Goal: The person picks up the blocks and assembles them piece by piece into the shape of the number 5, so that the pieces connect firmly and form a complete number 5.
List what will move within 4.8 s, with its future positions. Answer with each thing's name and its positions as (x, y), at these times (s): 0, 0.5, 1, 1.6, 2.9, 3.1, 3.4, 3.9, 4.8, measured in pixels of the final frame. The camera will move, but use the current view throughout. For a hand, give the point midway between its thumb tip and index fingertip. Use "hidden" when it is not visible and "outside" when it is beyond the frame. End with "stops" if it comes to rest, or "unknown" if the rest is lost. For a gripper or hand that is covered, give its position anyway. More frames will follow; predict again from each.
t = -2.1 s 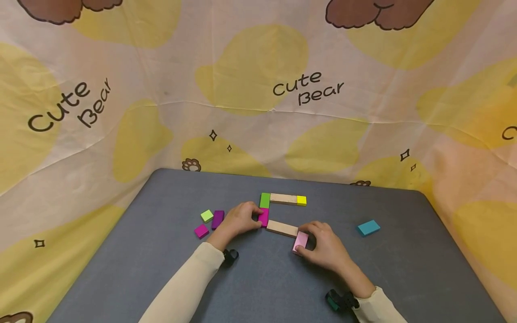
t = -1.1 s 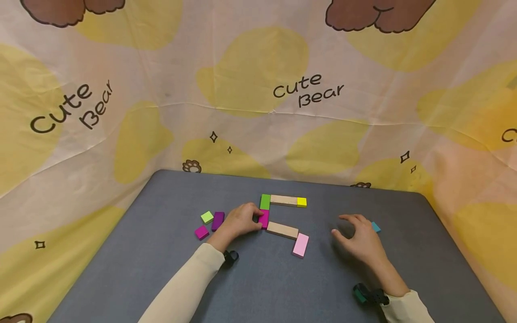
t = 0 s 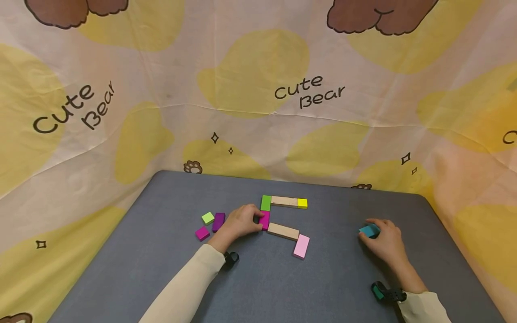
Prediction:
blue rectangular block: (369, 231) (368, 231) (359, 231) (339, 237) (298, 263) (296, 266) stops
right hand: (362, 228) (363, 230) (355, 231) (333, 236) (292, 265) (290, 269) stops

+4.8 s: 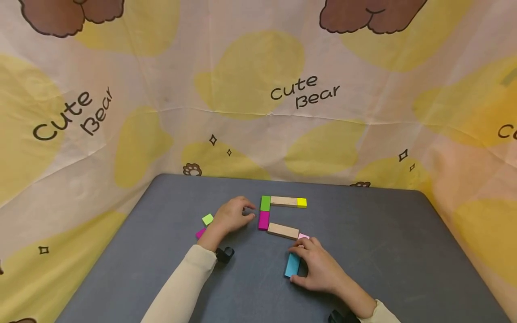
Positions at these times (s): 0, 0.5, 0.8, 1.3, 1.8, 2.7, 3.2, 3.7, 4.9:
purple rectangular block: (219, 222) (219, 222) (219, 222) (220, 224) (220, 223) (241, 242) (258, 253) (266, 257) (266, 260)
left hand: (251, 214) (226, 214) (220, 222) (220, 225) (220, 225) (244, 243) (261, 256) (269, 259) (265, 261)

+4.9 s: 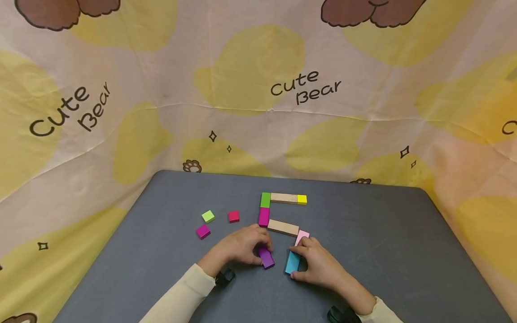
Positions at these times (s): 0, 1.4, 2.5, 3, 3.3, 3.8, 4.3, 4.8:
purple rectangular block: (266, 257) (274, 268) stops
small red square block: (233, 216) (233, 216) (233, 216) (233, 216) (234, 216) (233, 216) (235, 217) (240, 228)
left hand: (265, 258) (273, 272) (249, 224) (237, 215) (234, 216) (233, 216) (234, 219) (239, 229)

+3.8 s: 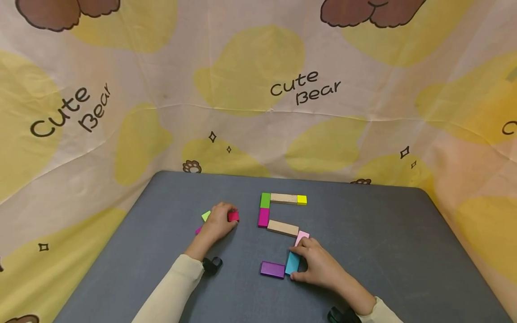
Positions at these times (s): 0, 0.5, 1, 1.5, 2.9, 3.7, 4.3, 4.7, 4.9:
small red square block: (233, 216) (235, 218) (240, 228) (246, 243) (256, 259) stops
left hand: (233, 217) (234, 219) (239, 229) (246, 245) (257, 261) (238, 245) (205, 234) (198, 232) (197, 233)

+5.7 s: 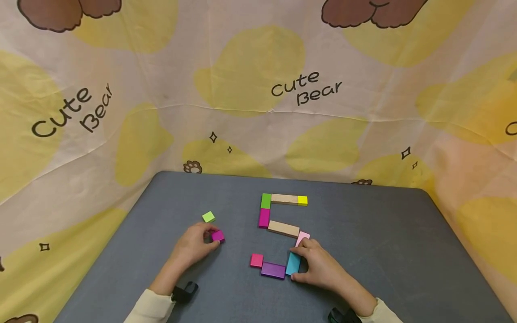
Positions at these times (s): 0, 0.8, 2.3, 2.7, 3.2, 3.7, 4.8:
small magenta square block: (217, 236) (242, 246) (247, 250) stops
left hand: (215, 238) (239, 247) (241, 244) (227, 229) (210, 218) (206, 217) unknown

